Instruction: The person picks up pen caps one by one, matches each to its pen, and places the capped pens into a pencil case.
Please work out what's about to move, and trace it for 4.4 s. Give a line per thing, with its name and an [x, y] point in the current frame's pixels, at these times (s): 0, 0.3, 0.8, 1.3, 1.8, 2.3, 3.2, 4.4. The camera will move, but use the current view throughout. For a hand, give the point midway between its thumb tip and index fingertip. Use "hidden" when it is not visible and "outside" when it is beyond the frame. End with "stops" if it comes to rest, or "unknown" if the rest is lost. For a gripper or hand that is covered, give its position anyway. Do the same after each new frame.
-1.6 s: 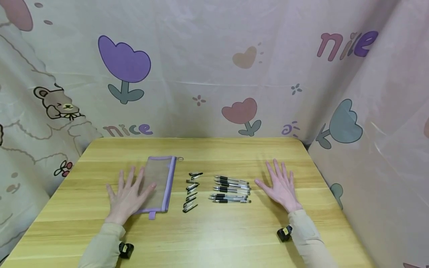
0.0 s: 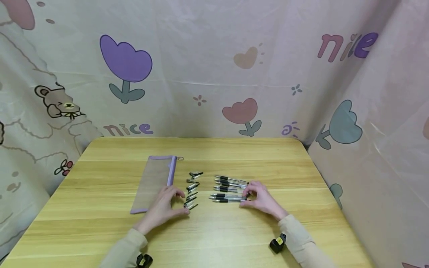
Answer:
clear and black pen cap: [191, 208] [191, 208] [191, 208] [191, 207] [192, 207] [191, 207] [192, 206] [195, 198]
left hand: [182, 208] [185, 211] [186, 213] [186, 213] [186, 211] [186, 209] [186, 208] [190, 200]

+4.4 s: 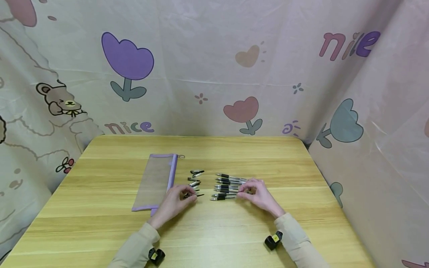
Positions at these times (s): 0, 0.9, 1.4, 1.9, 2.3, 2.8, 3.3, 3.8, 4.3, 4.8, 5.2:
clear pen with black grip: [232, 194] [228, 192] [227, 193] [227, 193] [225, 194] [227, 193] [223, 195] [222, 196] stops
clear and black pen cap: [196, 196] [201, 194] [201, 195] [201, 194] [202, 195] [202, 195] [204, 196] stops
left hand: [191, 198] [198, 195] [199, 196] [199, 195] [200, 196] [200, 196] [203, 197] [201, 201] stops
right hand: [234, 196] [230, 197] [228, 197] [229, 197] [227, 198] [228, 198] [225, 198] [225, 200] stops

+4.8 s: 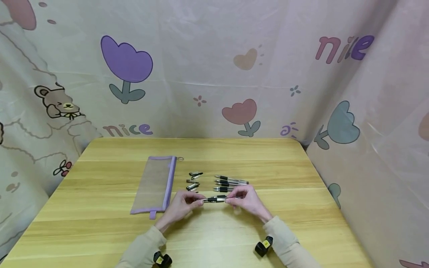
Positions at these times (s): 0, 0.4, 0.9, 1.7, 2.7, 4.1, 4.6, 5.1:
clear pen with black grip: [221, 199] [220, 199] [217, 198] [219, 205] [219, 209] stops
clear and black pen cap: [204, 201] [203, 201] [200, 199] [201, 207] [201, 211] stops
left hand: [199, 204] [198, 204] [195, 202] [195, 210] [195, 213] [195, 209] [188, 203] [187, 204]
right hand: [223, 203] [222, 203] [226, 201] [232, 208] [231, 212] [233, 204] stops

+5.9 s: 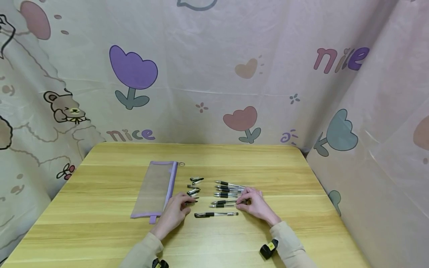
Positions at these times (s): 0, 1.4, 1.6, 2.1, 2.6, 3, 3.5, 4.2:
clear pen with black grip: [228, 205] [231, 202] [231, 200] [231, 199] stops
left hand: [188, 208] [187, 206] [187, 205] [186, 204] [187, 204] [186, 205] [186, 199] [193, 198]

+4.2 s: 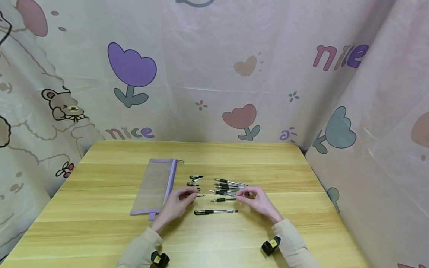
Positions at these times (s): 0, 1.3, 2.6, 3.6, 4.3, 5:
clear pen with black grip: [229, 194] [225, 196] [221, 199] [219, 201] stops
left hand: [192, 195] [197, 196] [200, 201] [200, 203] [201, 204] [197, 202]
right hand: [233, 200] [231, 202] [227, 203] stops

